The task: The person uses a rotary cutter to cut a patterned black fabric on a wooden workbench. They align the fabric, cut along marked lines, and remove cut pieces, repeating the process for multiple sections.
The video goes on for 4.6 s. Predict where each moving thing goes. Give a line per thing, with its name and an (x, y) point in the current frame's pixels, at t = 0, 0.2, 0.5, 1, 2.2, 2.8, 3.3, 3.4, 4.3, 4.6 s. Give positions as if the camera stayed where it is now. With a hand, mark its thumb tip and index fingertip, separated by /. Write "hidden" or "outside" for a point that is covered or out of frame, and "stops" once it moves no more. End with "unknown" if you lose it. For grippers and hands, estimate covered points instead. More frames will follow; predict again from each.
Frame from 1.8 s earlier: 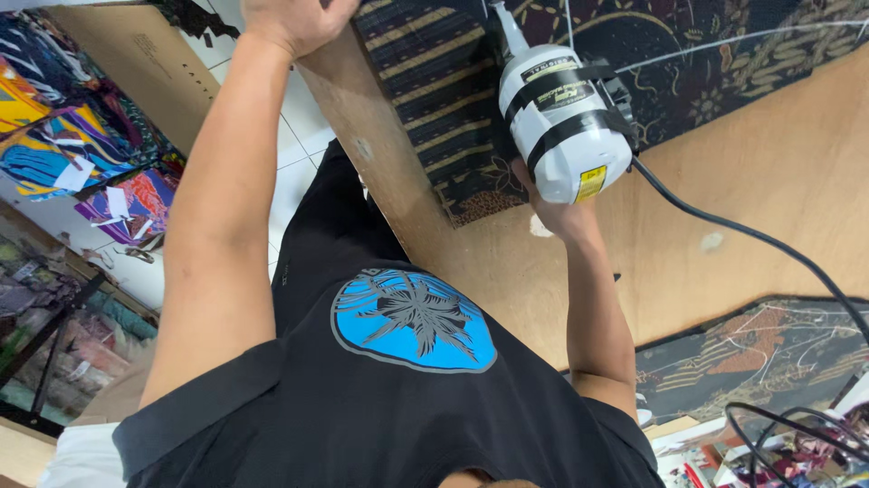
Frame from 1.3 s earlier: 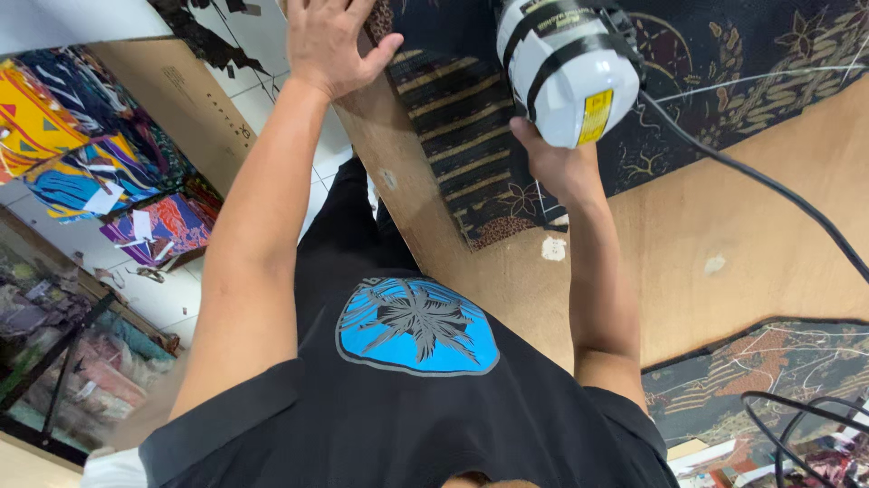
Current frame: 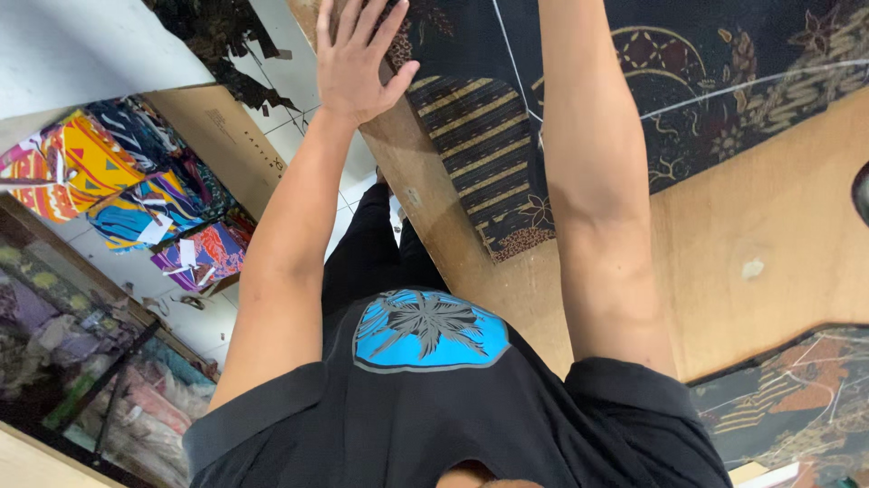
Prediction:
white electric rotary fabric cutter: hidden hidden (585, 145) (618, 332) (618, 354) (618, 354) (639, 330) (644, 362) (505, 411) (497, 416)
black fabric piece with gold stripes: (475, 142) (475, 142) (475, 142) (475, 142) (467, 95) (519, 243) (519, 243) (519, 243) (483, 196) (475, 186)
left hand: (408, 64)/(402, 4) (407, 60)/(404, 5) (405, 57)/(400, 12) (414, 59)/(413, 8) outside (437, 120)/(456, 98) (512, 275)/(547, 265) (516, 276)/(547, 267) (553, 294)/(566, 312) (554, 290)/(557, 300)

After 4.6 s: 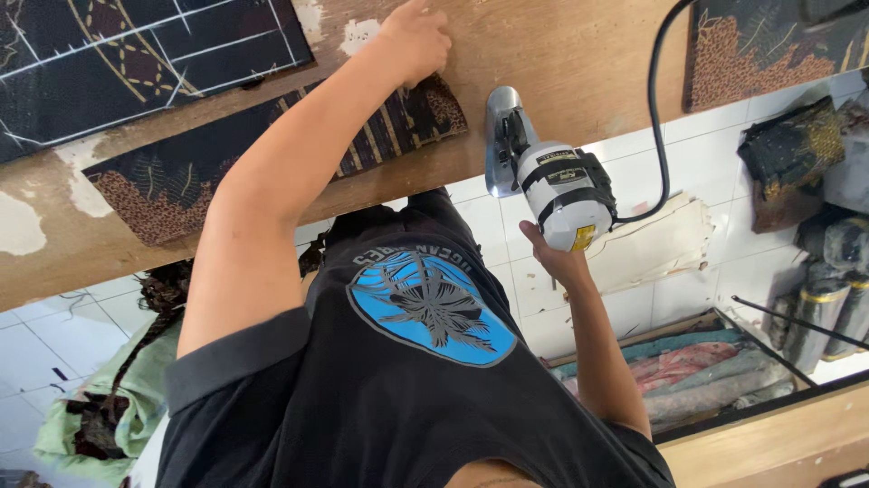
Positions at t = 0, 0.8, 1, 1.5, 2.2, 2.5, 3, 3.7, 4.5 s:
white electric rotary fabric cutter: (559, 187) (459, 219) (456, 220) (444, 204) (425, 126) (411, 86) (453, 210) (342, 268) (317, 245)
black fabric piece with gold stripes: (285, 149) (334, 130) (334, 130) (334, 130) (334, 130) (334, 130) (324, 139) (296, 150) (296, 150)
left hand: (403, 78)/(426, 70) (343, 119)/(331, 77) (343, 116)/(329, 76) (345, 119)/(330, 78) (342, 119)/(323, 75) (336, 116)/(320, 73) (195, 162)/(179, 135) (112, 152)/(88, 127) (213, 171)/(190, 137)
right hand: (522, 225)/(530, 237) (443, 259)/(441, 246) (435, 259)/(437, 246) (418, 243)/(422, 231) (392, 180)/(407, 183) (383, 149)/(392, 160) (432, 248)/(438, 228) (333, 313)/(327, 298) (294, 281)/(303, 270)

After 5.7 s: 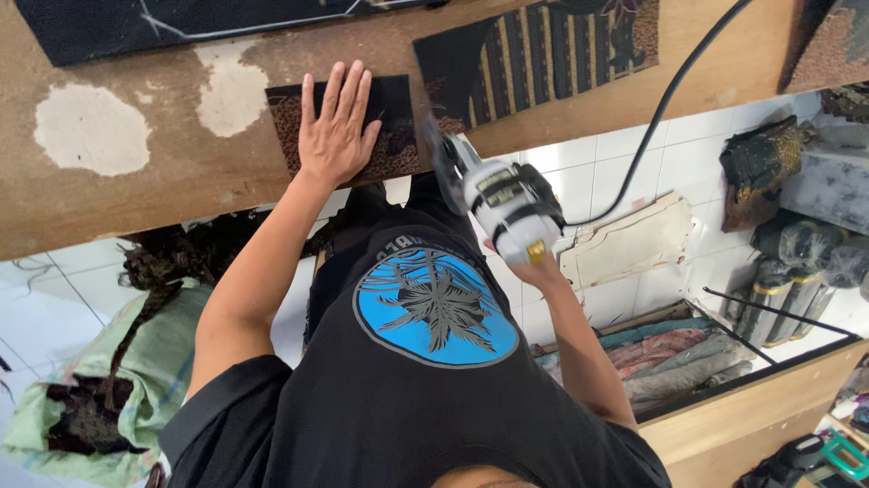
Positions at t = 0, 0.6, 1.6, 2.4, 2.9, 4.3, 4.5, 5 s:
white electric rotary fabric cutter: (508, 203) (746, 111) outside stops
black fabric piece with gold stripes: (536, 57) (536, 57) (560, 57) (493, 74) (486, 75) (384, 132) (396, 142) (385, 225)
left hand: (378, 123)/(365, 71) (442, 107)/(426, 62) (603, 37)/(599, 13) (453, 85)/(423, 56) (456, 112)/(411, 88) (375, 165)/(343, 133) (406, 181)/(379, 145) (389, 291)/(349, 267)
right hand: (485, 245)/(494, 220) (677, 157)/(691, 162) (674, 73)/(711, 25) (541, 58)/(554, 53) (512, 83)/(539, 61) (421, 139)/(420, 97) (434, 140)/(424, 103) (424, 216)/(398, 193)

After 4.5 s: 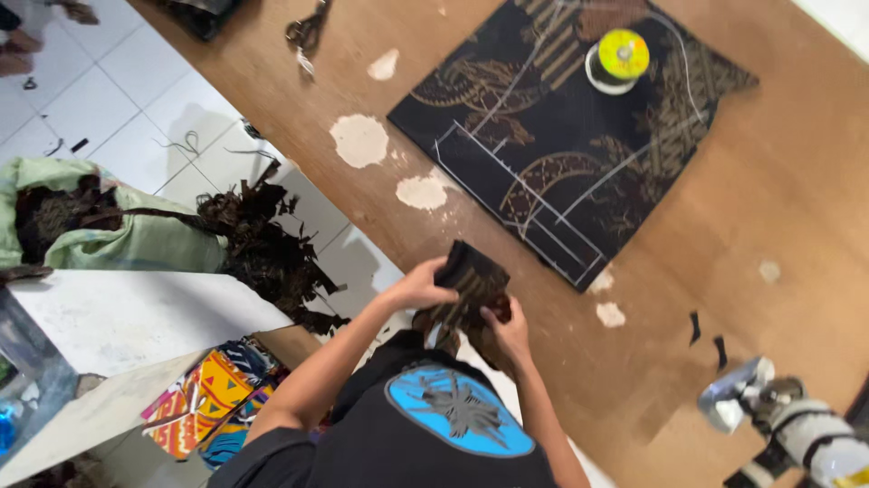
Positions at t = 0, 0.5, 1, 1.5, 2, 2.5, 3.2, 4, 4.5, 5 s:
black fabric piece with gold stripes: (468, 285) (419, 304) (324, 321) (234, 340) (226, 332) (275, 297) (368, 235) hidden hidden hidden
left hand: (457, 298)/(465, 270) (385, 324)/(382, 291) (288, 346)/(298, 319) (197, 372)/(226, 353) (203, 345)/(221, 337) (233, 356)/(245, 351) (256, 378)/(266, 376) (271, 396)/(280, 394) (282, 376)/(290, 375) (304, 316)/(308, 317)
right hand: (485, 310)/(498, 292) (441, 327)/(440, 305) (349, 316)/(343, 298) (252, 318)/(248, 305) (223, 306)/(222, 293) (289, 298)/(288, 296) (372, 240)/(378, 241) (373, 249)/(365, 255) (356, 312)/(362, 300) (386, 293)/(388, 291)

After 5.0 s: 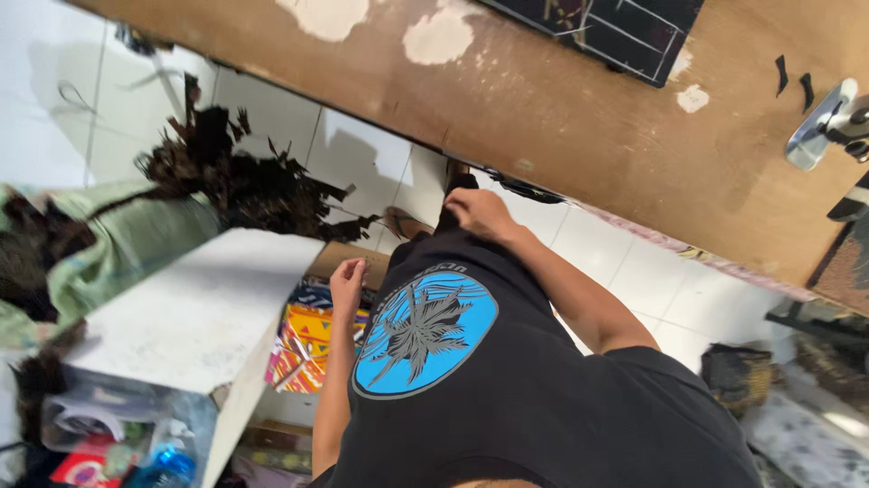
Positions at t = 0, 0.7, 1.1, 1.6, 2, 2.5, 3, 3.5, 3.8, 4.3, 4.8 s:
white electric rotary fabric cutter: (839, 129) (839, 129) (839, 129) (839, 129) (839, 129) (839, 129) (839, 129) outside outside (802, 156) (740, 145)
large chalk-marked black patterned fabric: (611, 30) outside outside outside outside outside (779, 13) stops
left hand: (362, 260)/(365, 259) outside outside outside outside outside (324, 9)/outside (561, 127)/(556, 126) (572, 160)/(553, 157) (571, 133)/(569, 134) (615, 136)/(592, 138)
right hand: (449, 206)/(448, 201) (657, 75)/(683, 72) (648, 65)/(676, 69) (651, 61)/(664, 67) (656, 53)/(664, 54) (629, 123)/(639, 127) (699, 216)/(712, 220) (859, 178)/outside (849, 173)/(856, 176) (799, 184)/(799, 174) (761, 171)/(756, 158)

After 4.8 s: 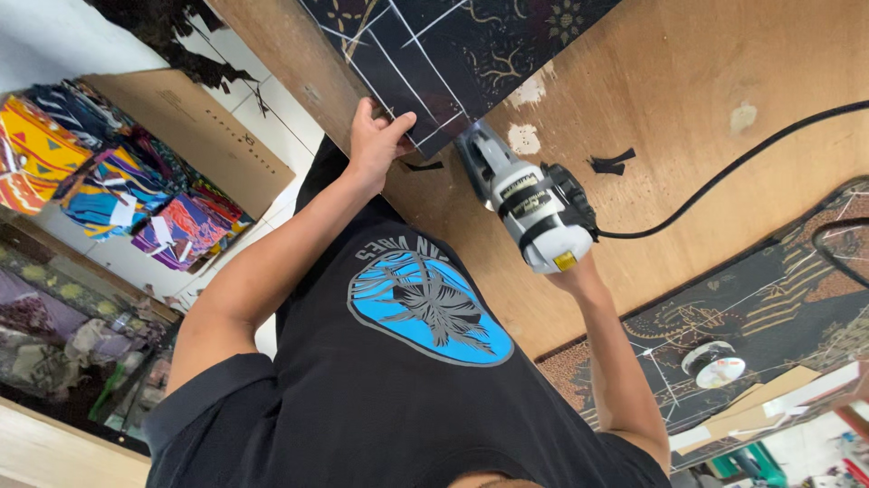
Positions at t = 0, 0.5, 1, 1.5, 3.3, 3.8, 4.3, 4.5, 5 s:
white electric rotary fabric cutter: (536, 210) (533, 214) (536, 209) (533, 192) (431, 41) outside outside outside outside
left hand: (410, 117)/(394, 103) (358, 126)/(342, 103) (381, 133)/(367, 90) (408, 115)/(390, 52) unknown
right hand: (533, 245)/(539, 230) (529, 253)/(532, 234) (529, 252)/(533, 232) (532, 248)/(534, 226) (457, 133)/(458, 119) (442, 104)/(438, 84) (412, 66)/(408, 39) (386, 24)/outside outside

